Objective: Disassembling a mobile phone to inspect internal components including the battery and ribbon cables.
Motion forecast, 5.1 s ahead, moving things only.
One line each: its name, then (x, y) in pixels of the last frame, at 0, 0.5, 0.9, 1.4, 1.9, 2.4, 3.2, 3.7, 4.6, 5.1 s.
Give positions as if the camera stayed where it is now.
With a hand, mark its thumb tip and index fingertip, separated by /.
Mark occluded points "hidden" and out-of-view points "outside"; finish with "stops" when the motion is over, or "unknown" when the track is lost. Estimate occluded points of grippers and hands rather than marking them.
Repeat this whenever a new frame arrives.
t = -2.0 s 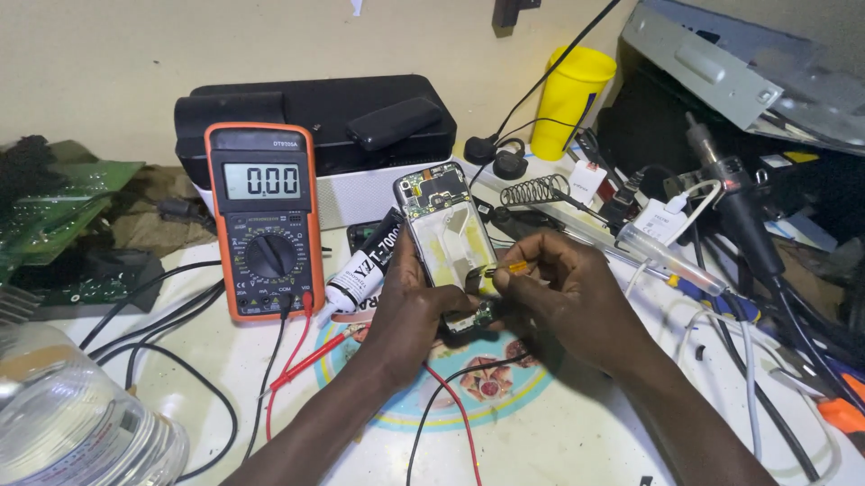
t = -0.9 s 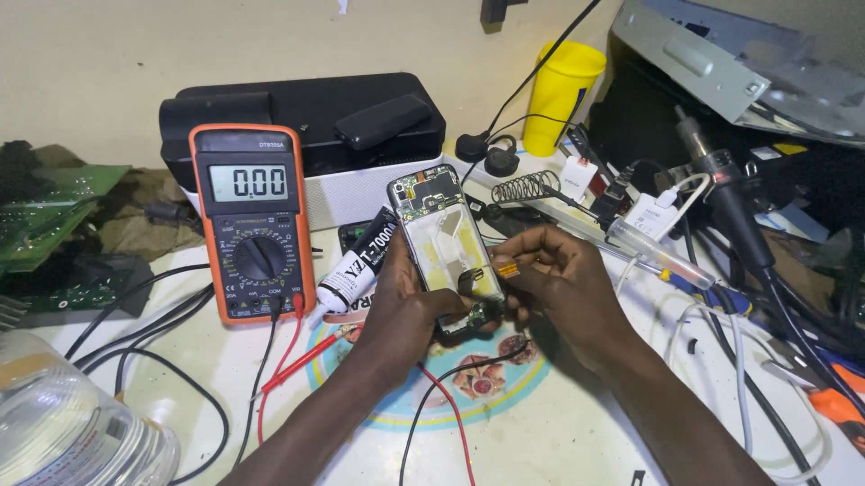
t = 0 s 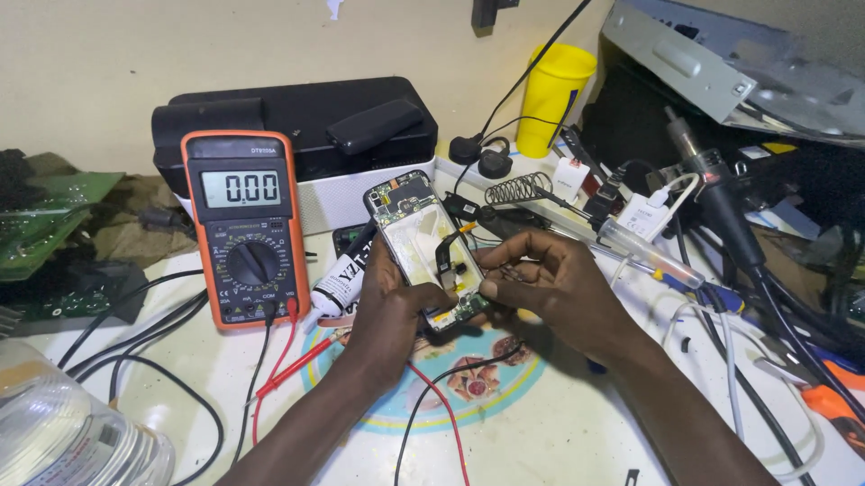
opened smartphone with ribbon cable: (426, 250) (426, 246) (418, 242) (423, 244) (443, 256) (445, 256) (450, 254) (444, 251) (449, 258) (459, 236)
left hand: (473, 307)/(411, 212) (463, 297)/(400, 212) (455, 287)/(406, 209) (462, 291)/(403, 208) (430, 267)/(409, 226) (441, 253)/(411, 224) (416, 256)/(396, 217) (401, 246)/(391, 222) (396, 233)/(408, 234) (440, 239)/(418, 200)
right hand: (478, 298)/(480, 270) (500, 273)/(493, 261) (492, 291)/(485, 264) (502, 259)/(484, 250) (476, 294)/(480, 278) (480, 296)/(486, 286) (488, 288)/(483, 277) (484, 290)/(485, 276) (496, 292)/(485, 275) (497, 268)/(483, 254)

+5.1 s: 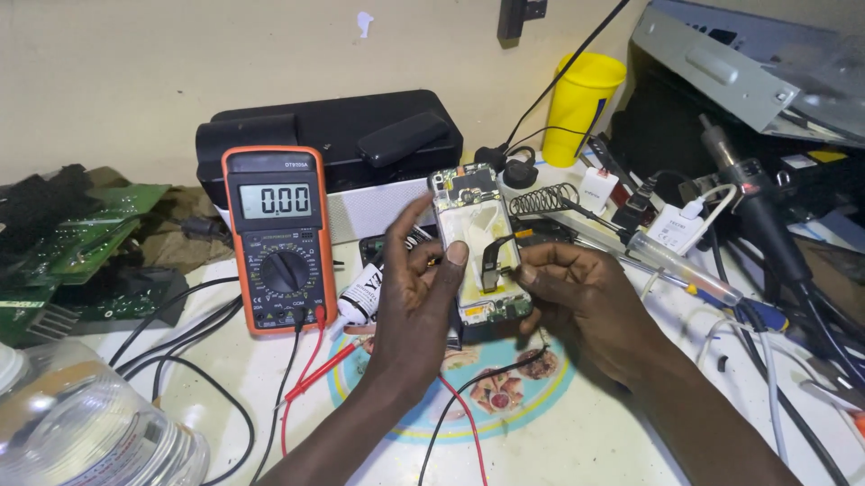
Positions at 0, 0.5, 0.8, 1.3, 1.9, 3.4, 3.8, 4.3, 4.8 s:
opened smartphone with ribbon cable: (480, 246) (487, 233) (486, 232) (486, 231) (476, 251) (467, 238) (470, 238) (486, 245) (496, 255)
left hand: (460, 250)/(440, 210) (493, 303)/(505, 284) (491, 303)/(508, 290) (500, 305)/(504, 297) (477, 275)/(472, 268) (448, 260)/(456, 231) (464, 269)/(462, 228) (480, 278)/(475, 234) (485, 289)/(487, 239)
right hand: (519, 278)/(505, 264) (516, 263)/(507, 253) (514, 266)/(506, 256) (524, 268)/(511, 258) (519, 272)/(511, 270) (516, 322)/(515, 326) (528, 274)/(524, 262) (512, 292)/(513, 275) (520, 299)/(517, 287)

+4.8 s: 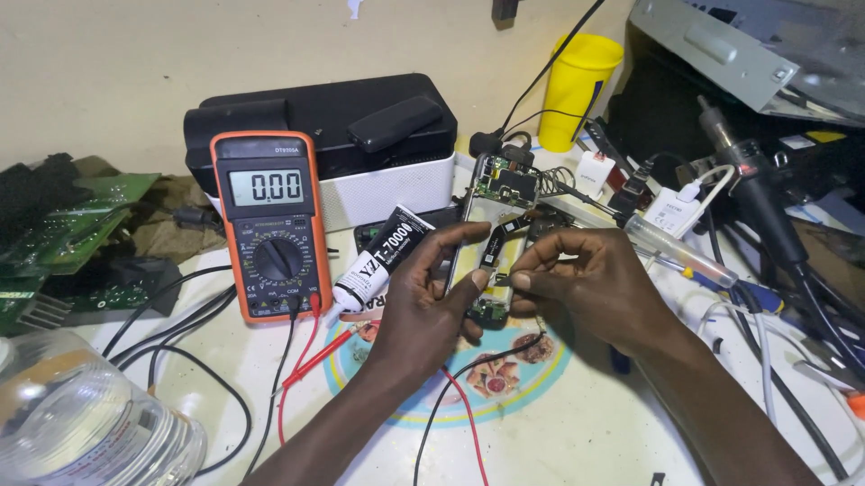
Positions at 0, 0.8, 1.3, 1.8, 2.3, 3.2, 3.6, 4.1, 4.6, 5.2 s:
opened smartphone with ribbon cable: (492, 240) (505, 254) (507, 255) (504, 256) (493, 264) (498, 261) (499, 259) (495, 256) (496, 259) (486, 254)
left hand: (481, 275)/(483, 225) (488, 286)/(501, 237) (487, 288)/(498, 233) (485, 284)/(491, 234) (485, 290)/(490, 279) stops
right hand: (517, 285)/(514, 274) (511, 303)/(508, 290) (509, 304)/(506, 295) (509, 303)/(505, 294) (517, 306)/(508, 297) (509, 301)/(509, 294) (509, 300)/(510, 293) (508, 300)/(509, 292) (506, 306)/(506, 296) (504, 297)/(498, 292)

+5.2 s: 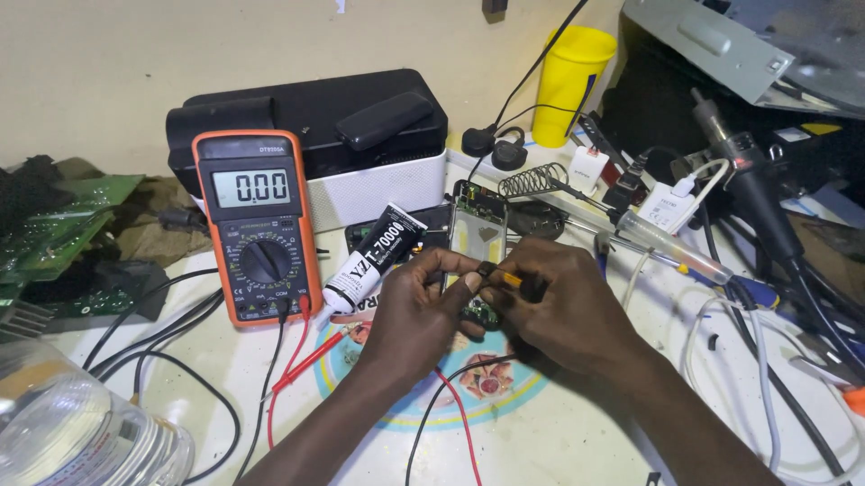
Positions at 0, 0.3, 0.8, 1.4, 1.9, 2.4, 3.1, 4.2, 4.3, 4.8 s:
opened smartphone with ribbon cable: (477, 252) (478, 254) (482, 254) (470, 242) (479, 241) (478, 251) (479, 264) (479, 276) stops
left hand: (474, 286)/(484, 277) (477, 281)/(487, 273) (481, 285)/(489, 276) (473, 287)/(481, 267) (478, 294)/(492, 256) (455, 283)/(479, 243) (463, 303)/(482, 246) (449, 302)/(473, 251) (449, 302)/(473, 253) (454, 315)/(476, 254)
right hand: (496, 296)/(489, 291) (488, 303)/(495, 292) (500, 307)/(501, 303) (497, 303)/(496, 297) (489, 282)/(487, 303) (493, 286)/(481, 274) (481, 302)/(463, 287) (472, 307)/(462, 292) (469, 311)/(463, 293) (466, 293)/(475, 288)

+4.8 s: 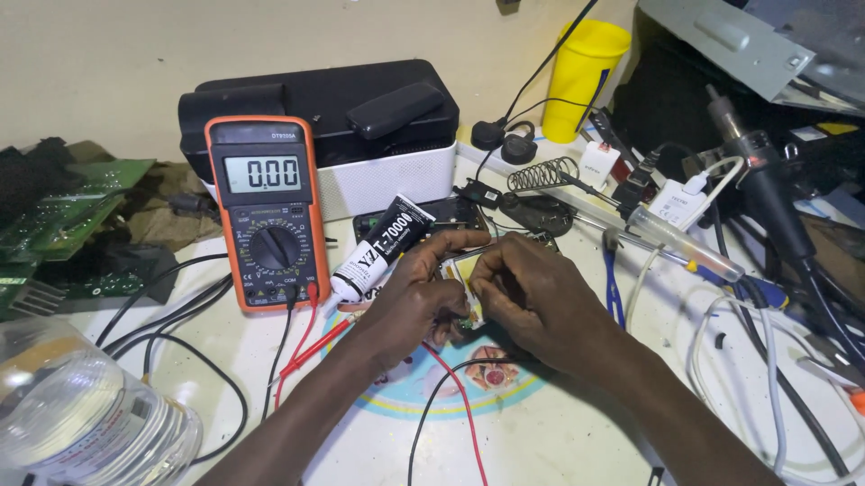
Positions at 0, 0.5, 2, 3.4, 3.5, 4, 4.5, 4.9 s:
opened smartphone with ribbon cable: (489, 273) (491, 278) (438, 220) (482, 213) (491, 217) (483, 227) (476, 221) (475, 218)
left hand: (462, 309)/(485, 248) (467, 316)/(491, 255) (429, 267)/(406, 199) (496, 290)/(459, 218) (503, 298)/(469, 224) (496, 286)/(465, 230) (498, 280)/(482, 260) (484, 296)/(476, 279)
right hand: (475, 287)/(484, 283) (491, 265)/(489, 261) (526, 305)/(517, 294) (527, 236)/(528, 227) (538, 230)/(545, 201) (543, 237)/(550, 234) (533, 258)/(530, 249) (535, 235)/(522, 236)

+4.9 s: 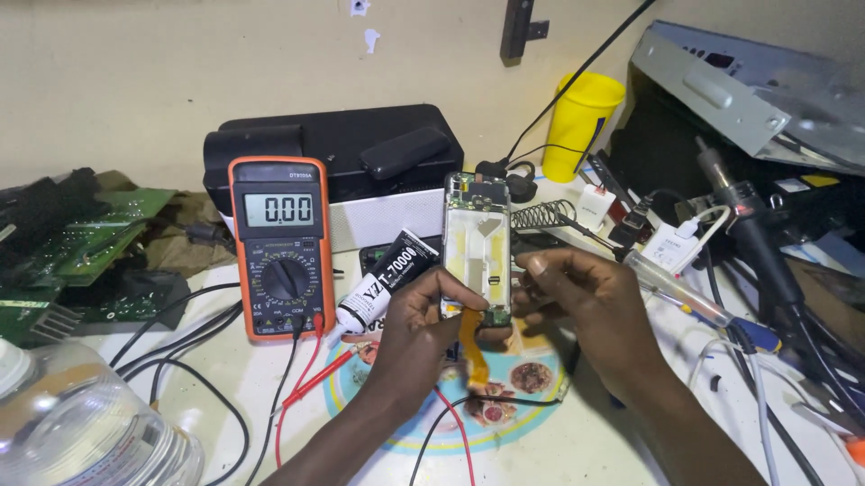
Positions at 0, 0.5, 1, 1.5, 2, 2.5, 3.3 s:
opened smartphone with ribbon cable: (477, 251) (503, 242) (497, 248) (495, 246) (453, 255) (434, 255) (452, 264)
left hand: (484, 326)/(477, 310) (473, 289)/(457, 262) (483, 296)/(481, 273) (479, 294)/(480, 273) (462, 271)/(479, 254) (384, 230)/(482, 261) (401, 236)/(492, 268)
right hand: (533, 269)/(521, 270) (527, 275)/(527, 263) (526, 275)/(524, 260) (517, 286)/(522, 274) (455, 331)/(468, 292) (550, 261)/(525, 239) (551, 259)/(531, 249)

